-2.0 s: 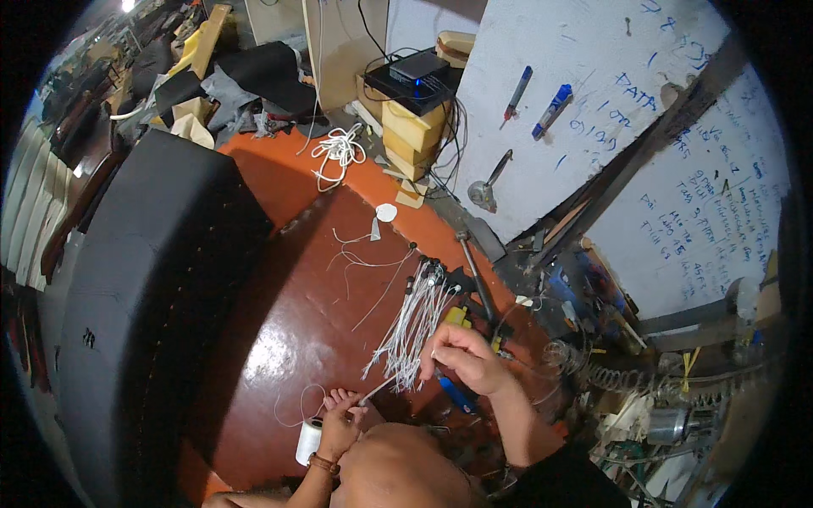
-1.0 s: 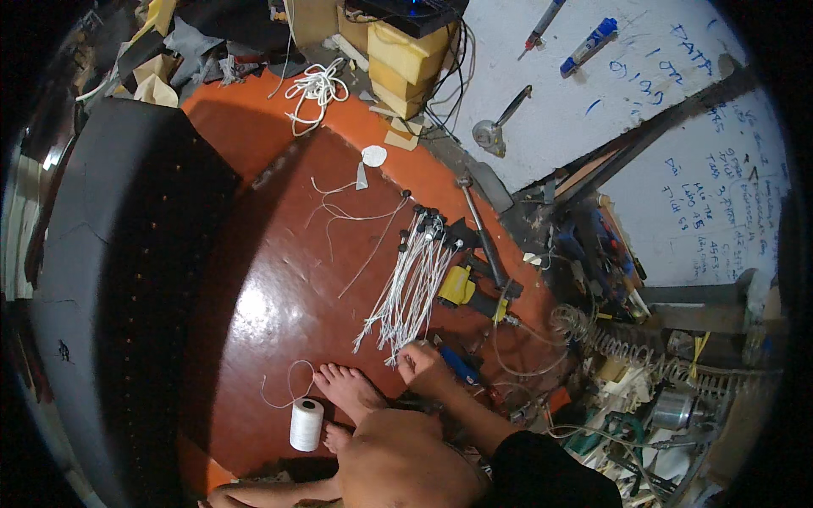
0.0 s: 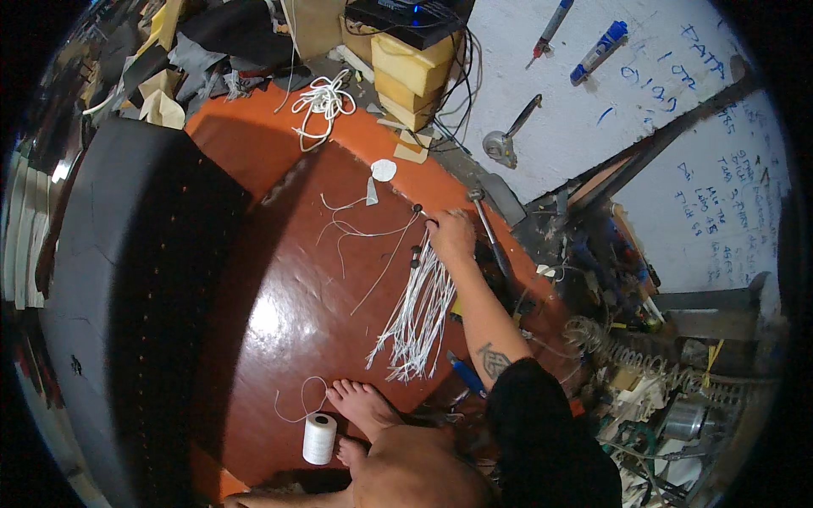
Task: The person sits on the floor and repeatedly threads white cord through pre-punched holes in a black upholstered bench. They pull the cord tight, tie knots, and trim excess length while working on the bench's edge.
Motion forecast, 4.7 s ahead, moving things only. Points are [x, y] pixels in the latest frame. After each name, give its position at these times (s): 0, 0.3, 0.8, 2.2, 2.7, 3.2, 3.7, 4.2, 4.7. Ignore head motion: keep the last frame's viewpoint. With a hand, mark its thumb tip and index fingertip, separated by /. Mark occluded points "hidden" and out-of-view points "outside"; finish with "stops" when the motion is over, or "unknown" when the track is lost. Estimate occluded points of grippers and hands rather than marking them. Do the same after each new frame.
black button with white cord: [405, 227] [406, 228] [308, 385] [206, 502] [194, 496] [192, 505] outside outside outside
left hand: [209, 503]/[215, 504] [203, 502]/[207, 502] [304, 450]/[268, 416] outside outside/[194, 507] outside outside outside outside
right hand: [429, 223]/[436, 214] [417, 211]/[422, 206] [310, 438]/[302, 423] [254, 449]/[261, 445] outside/[214, 498] outside/[210, 505] outside outside outside

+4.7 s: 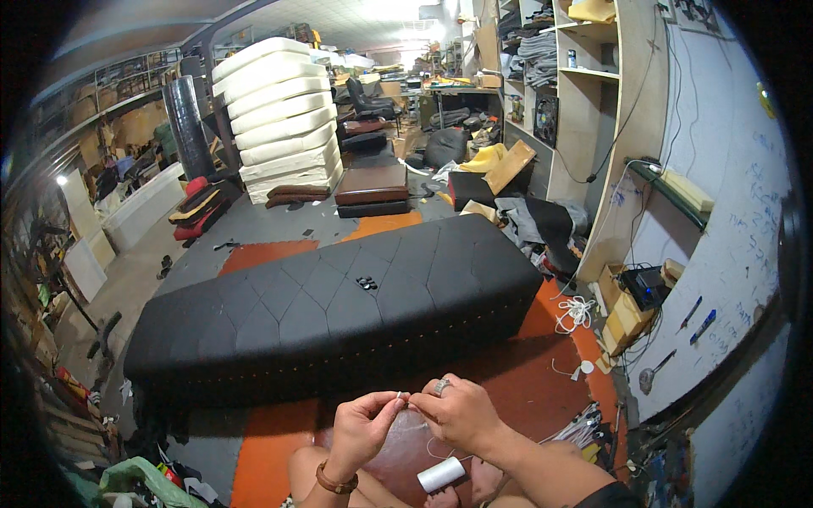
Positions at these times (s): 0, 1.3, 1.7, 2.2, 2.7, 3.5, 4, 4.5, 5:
black button with white cord: [403, 398] [413, 387] [410, 386] [421, 391] [431, 394] [495, 427] [481, 453] [521, 449] [569, 452]
left hand: [400, 402]/[402, 397] [404, 387]/[408, 387] [408, 383]/[411, 382] [421, 401]/[419, 390] [425, 403]/[425, 395] [445, 452]/[445, 454] [467, 456]/[470, 454] [519, 445]/[532, 429] [444, 439]/[447, 431]
right hand: [417, 408]/[413, 400] [420, 387]/[417, 385] [422, 393]/[421, 379] [430, 391]/[428, 390] [441, 390]/[439, 394] [534, 396]/[535, 404] [499, 468]/[502, 462] [521, 447]/[520, 446] [583, 439]/[586, 438]

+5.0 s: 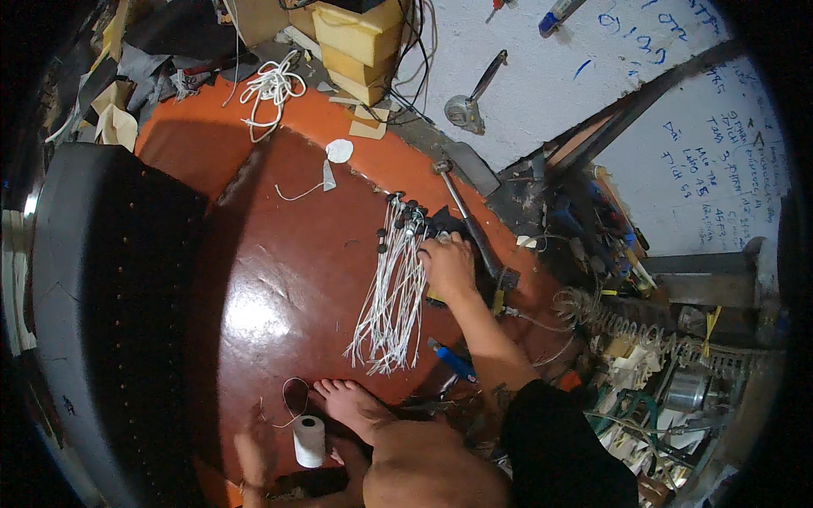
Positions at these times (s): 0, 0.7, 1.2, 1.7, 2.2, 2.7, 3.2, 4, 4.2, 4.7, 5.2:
left hand: [266, 424]/[259, 407] outside outside outside outside outside outside outside outside outside [195, 503]/[192, 501]
right hand: [422, 254]/[426, 248] [437, 247]/[448, 233] [431, 243]/[442, 226] [430, 233]/[431, 221] [424, 219]/[426, 209] [420, 211]/[415, 198] [414, 225]/[413, 211] [404, 201]/[404, 193] [395, 204]/[394, 193] [385, 230]/[390, 224] [356, 383]/[365, 383]

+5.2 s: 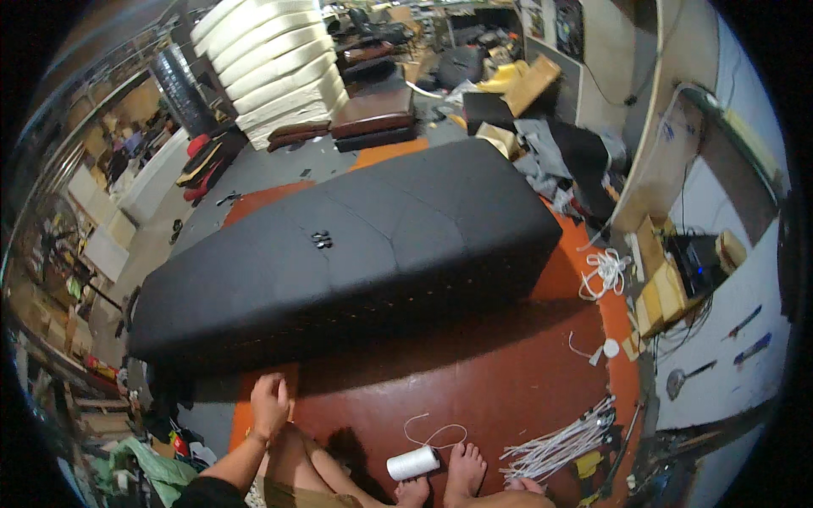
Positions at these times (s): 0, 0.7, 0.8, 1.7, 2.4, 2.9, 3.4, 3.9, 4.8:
length of white cord: [434, 434] [440, 434] [442, 433] [391, 448] [301, 457] [317, 447] [256, 429] [461, 399] [444, 400]
left hand: [282, 383]/[282, 378] [414, 423]/[415, 420] [416, 428]/[418, 424] [391, 419]/[395, 413] [255, 414]/[261, 409] [285, 404]/[287, 402] [308, 406]/[317, 410] [414, 441]/[421, 442] [382, 464]/[387, 462]
right hand: [479, 467]/[478, 472] outside outside outside/[478, 498] [359, 467]/[362, 468] [382, 479]/[378, 481] [199, 487]/[209, 473] [545, 294]/[537, 306] [522, 282]/[516, 295]

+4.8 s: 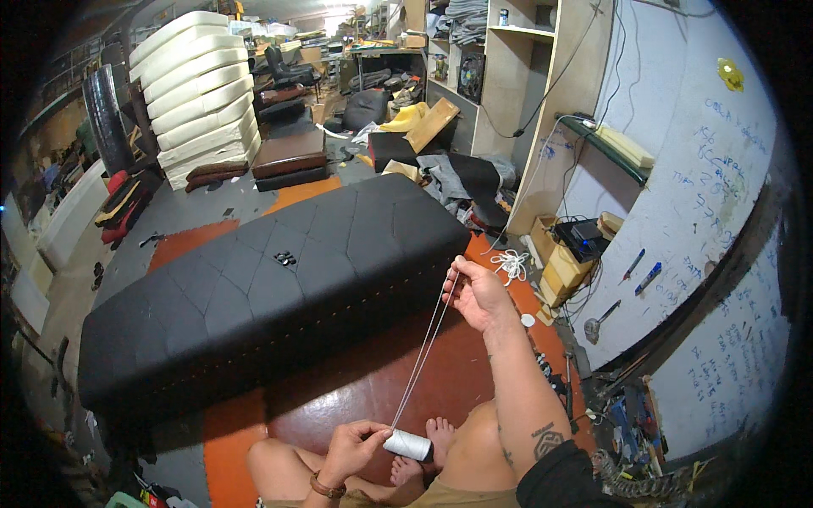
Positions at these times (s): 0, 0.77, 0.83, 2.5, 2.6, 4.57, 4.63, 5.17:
length of white cord: [424, 349] [337, 404] [333, 405] [337, 401] [336, 399] [336, 398] [335, 399] [370, 364]
left hand: [386, 432]/[388, 431] [332, 406]/[338, 413] [325, 407]/[333, 414] [340, 409]/[341, 410] [335, 407]/[337, 407] [313, 409]/[313, 409] [310, 410]/[310, 410] [332, 414]/[329, 410]
right hand: [458, 256]/[455, 265] [347, 420]/[337, 410] [345, 411]/[342, 410] [344, 392]/[342, 391] [342, 394]/[342, 396] [365, 391]/[358, 392] [370, 389]/[361, 389] [406, 302]/[406, 316]

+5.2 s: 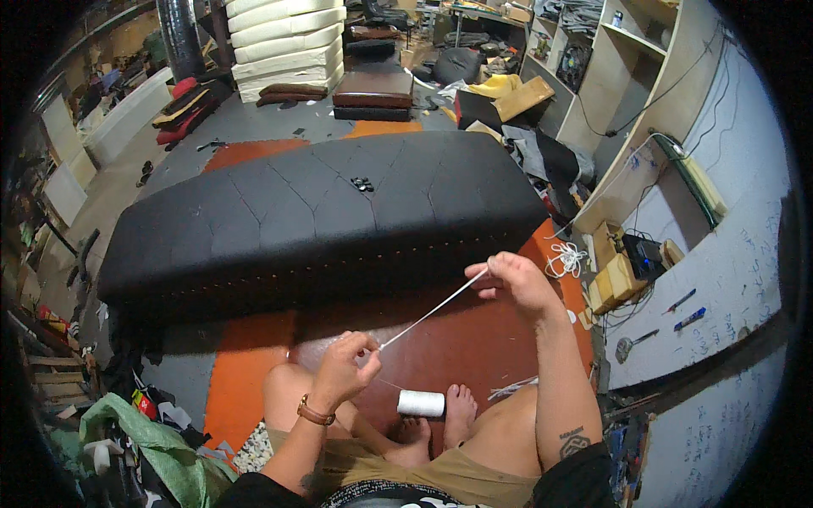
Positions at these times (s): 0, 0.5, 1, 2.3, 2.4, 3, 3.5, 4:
length of white cord: [432, 311] [461, 330] [489, 264] [523, 324] [526, 321] [460, 267] [450, 279] [457, 285]
left hand: [374, 353]/[373, 350] [409, 381]/[406, 379] outside/[508, 497] [513, 334]/[519, 315] [521, 334]/[524, 318] [456, 280]/[462, 278] [454, 296]/[459, 295] [456, 307]/[459, 308]
right hand: [488, 259]/[483, 273] [531, 220]/[533, 235] [494, 256]/[487, 248] [538, 256]/[520, 266] [539, 252]/[518, 264] [470, 280]/[452, 277] [459, 287]/[449, 280] [466, 287]/[455, 287]

